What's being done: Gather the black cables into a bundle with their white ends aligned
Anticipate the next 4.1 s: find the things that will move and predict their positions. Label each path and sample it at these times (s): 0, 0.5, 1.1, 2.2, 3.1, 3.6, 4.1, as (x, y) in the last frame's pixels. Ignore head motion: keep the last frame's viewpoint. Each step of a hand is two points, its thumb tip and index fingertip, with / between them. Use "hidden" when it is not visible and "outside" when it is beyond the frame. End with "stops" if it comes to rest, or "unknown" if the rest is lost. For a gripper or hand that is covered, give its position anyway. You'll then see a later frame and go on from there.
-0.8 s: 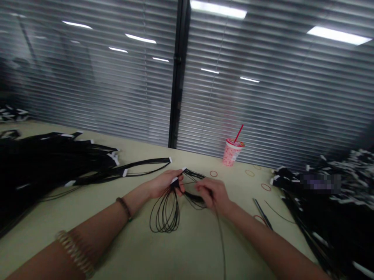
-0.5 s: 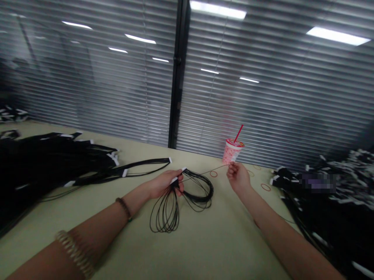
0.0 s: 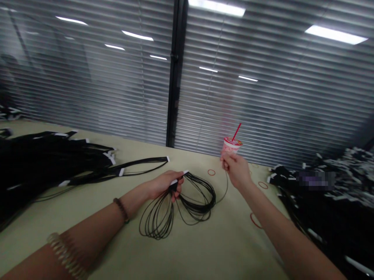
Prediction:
bundle of black cables with white ends: (180, 198) (176, 206) (177, 206) (180, 205) (181, 216) (201, 222) (179, 182)
left hand: (185, 173)/(181, 183) (187, 179)/(183, 191) (188, 178)/(184, 192) (190, 177)/(189, 186) (189, 182)/(190, 196) (191, 191)/(198, 194) (159, 157)/(159, 159)
right hand: (221, 156)/(221, 158) (188, 184)/(188, 189) (189, 182)/(188, 189) (190, 183)/(189, 186) (190, 186)/(189, 184) (197, 173)/(196, 177) (210, 171)/(209, 168)

